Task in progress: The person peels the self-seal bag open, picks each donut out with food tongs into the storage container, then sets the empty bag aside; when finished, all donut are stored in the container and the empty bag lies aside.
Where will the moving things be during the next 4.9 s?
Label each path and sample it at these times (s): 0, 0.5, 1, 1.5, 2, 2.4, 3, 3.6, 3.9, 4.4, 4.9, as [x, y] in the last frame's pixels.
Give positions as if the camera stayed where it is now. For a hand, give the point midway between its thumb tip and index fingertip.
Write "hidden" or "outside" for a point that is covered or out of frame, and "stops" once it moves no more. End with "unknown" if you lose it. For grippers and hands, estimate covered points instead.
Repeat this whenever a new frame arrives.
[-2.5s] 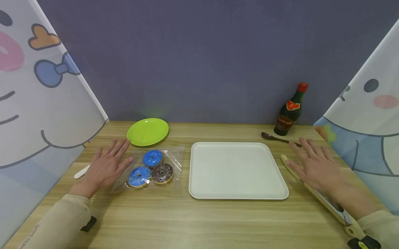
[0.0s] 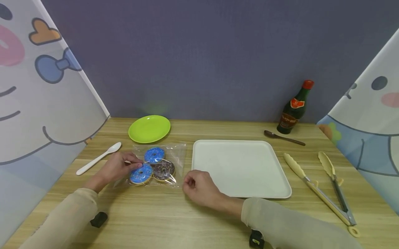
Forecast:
right hand: [184, 190] [188, 189] [183, 180] [177, 176] [184, 173] [190, 174] [185, 166] [179, 163] [181, 161] [187, 160] [190, 161]

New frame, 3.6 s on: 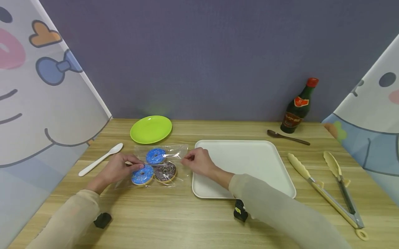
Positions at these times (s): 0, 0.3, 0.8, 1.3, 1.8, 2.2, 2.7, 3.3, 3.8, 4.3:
right hand: [180, 164] [182, 162] [189, 161] [192, 162] [185, 157] [185, 155] [193, 154] [193, 157] [193, 156] [190, 160]

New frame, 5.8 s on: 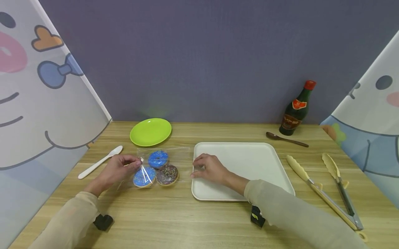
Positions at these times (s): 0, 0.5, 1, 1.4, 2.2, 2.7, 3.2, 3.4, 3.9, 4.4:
yellow-tipped food tongs: [326, 183] [326, 183] [326, 183] [326, 183] [326, 183] [326, 183] [325, 182] [327, 182] [327, 181] [318, 175]
right hand: [190, 173] [192, 173] [214, 182] [255, 196] [348, 198] [348, 209] [344, 210] [347, 207] [346, 199] [335, 192]

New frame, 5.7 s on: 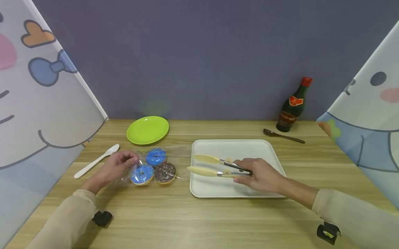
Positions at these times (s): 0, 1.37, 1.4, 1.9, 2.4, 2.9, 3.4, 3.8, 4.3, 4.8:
chocolate sprinkled donut: [165, 173] [165, 173] [165, 173] [165, 174] [170, 170] [182, 164] [202, 158] [211, 156] stops
yellow-tipped food tongs: [221, 168] [201, 170] [200, 170] [200, 170] [206, 169] [217, 167] [236, 165] [244, 165] [242, 165] [247, 166]
right hand: [234, 174] [211, 171] [211, 171] [211, 172] [217, 172] [231, 172] [251, 172] [260, 172] [258, 171] [263, 174]

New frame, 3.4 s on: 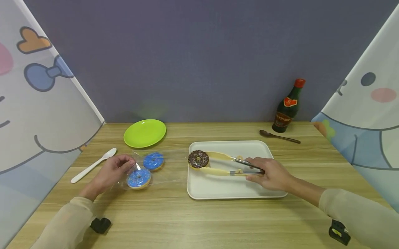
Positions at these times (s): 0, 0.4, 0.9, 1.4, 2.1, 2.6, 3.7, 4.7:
chocolate sprinkled donut: [198, 159] [207, 158] stops
yellow-tipped food tongs: [233, 166] [241, 166] [239, 166] [244, 167] [236, 182] [215, 177] [187, 169] [184, 171]
right hand: [247, 172] [256, 172] [254, 172] [259, 174] [251, 189] [227, 184] [197, 175] [193, 181]

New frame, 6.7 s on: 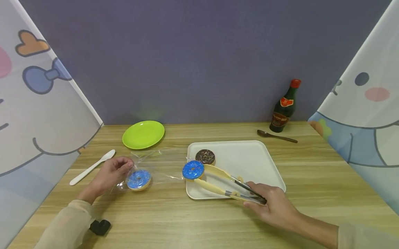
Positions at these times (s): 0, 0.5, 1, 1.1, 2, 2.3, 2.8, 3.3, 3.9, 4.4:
blue frosted donut: [193, 170] [216, 173] [230, 161] [230, 160] [230, 157] stops
yellow-tipped food tongs: [231, 187] [255, 194] [266, 184] [265, 181] [264, 176] [265, 177] [271, 186] [243, 186] [209, 174] [195, 173]
right hand: [246, 198] [274, 208] [285, 199] [284, 197] [281, 189] [282, 190] [291, 201] [261, 198] [222, 182] [207, 179]

